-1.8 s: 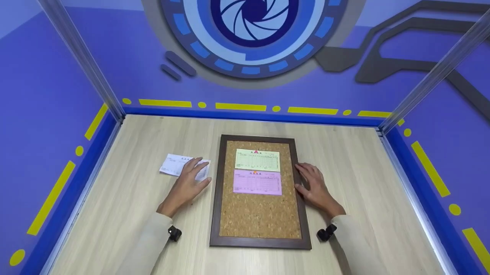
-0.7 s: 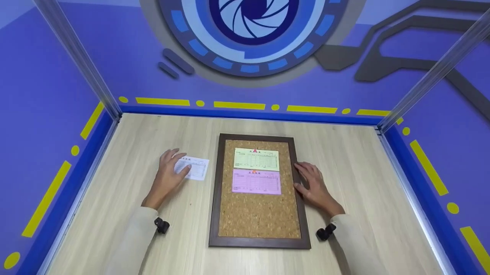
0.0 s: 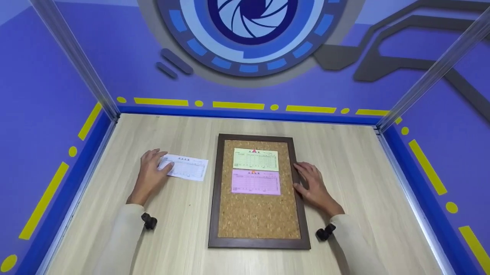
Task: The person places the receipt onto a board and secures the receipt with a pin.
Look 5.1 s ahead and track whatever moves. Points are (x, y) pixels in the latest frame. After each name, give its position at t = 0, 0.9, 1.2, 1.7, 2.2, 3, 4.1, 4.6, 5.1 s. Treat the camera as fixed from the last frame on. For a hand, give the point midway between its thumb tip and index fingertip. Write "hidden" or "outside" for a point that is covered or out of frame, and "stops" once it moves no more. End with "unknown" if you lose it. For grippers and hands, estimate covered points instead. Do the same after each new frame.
left hand: (172, 162) (165, 162) (166, 160) (168, 160) (170, 162) (164, 164) (158, 160) (158, 157) (158, 155)

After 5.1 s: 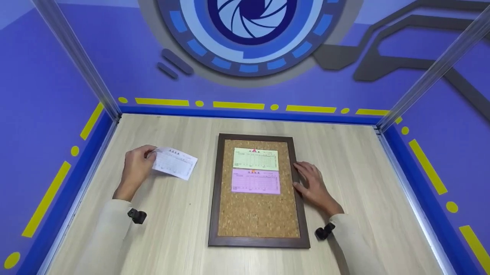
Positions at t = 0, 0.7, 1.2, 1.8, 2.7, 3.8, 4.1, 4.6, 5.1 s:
white paper receipt: (175, 163) (179, 159) (181, 157) (184, 157) (188, 159) (194, 165) (196, 167) (201, 168) (207, 170)
left hand: (159, 154) (164, 151) (167, 149) (170, 149) (171, 151) (178, 158) (180, 159) (185, 161) (192, 162)

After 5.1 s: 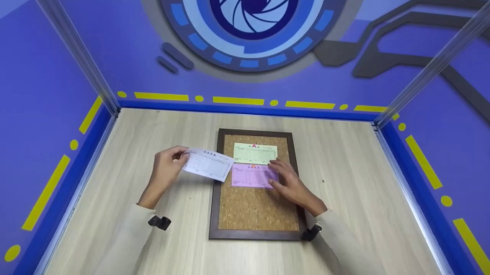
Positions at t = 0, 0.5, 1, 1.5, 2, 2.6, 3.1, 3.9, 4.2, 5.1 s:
white paper receipt: (207, 164) (214, 164) (221, 167) (225, 168) (229, 168) (235, 170) (245, 176) (254, 188) (255, 190) (256, 196)
left hand: (192, 157) (199, 157) (205, 159) (208, 161) (212, 162) (217, 164) (225, 170) (233, 183) (233, 184) (235, 189)
right hand: (271, 176) (261, 177) (255, 178) (249, 178) (251, 181) (260, 185) (270, 192) (278, 201) (279, 203) (283, 208)

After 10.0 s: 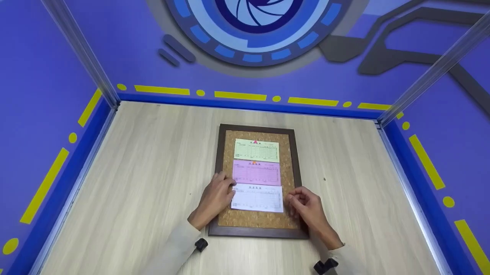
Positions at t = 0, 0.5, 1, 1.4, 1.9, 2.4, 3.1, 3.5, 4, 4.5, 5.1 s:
left hand: (237, 189) (237, 191) (238, 193) (238, 194) (238, 195) stops
right hand: (290, 199) (293, 198) (300, 190) (307, 184) (321, 178) (324, 179) (327, 182) stops

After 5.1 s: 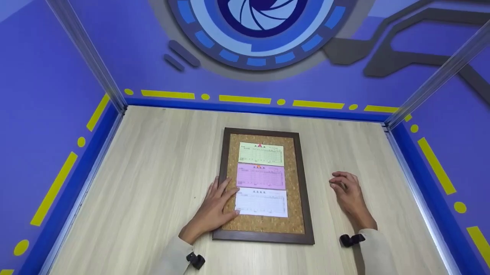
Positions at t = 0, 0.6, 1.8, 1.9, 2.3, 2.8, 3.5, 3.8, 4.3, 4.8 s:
small dark push pin: (331, 183) (330, 184) (302, 181) (301, 181) (292, 181) (284, 182) (272, 184) (266, 186) (261, 188) (259, 189)
right hand: (332, 186) (332, 187) (306, 184) (304, 184) (295, 185) (286, 185) (275, 189) (270, 191) (265, 192) (263, 193)

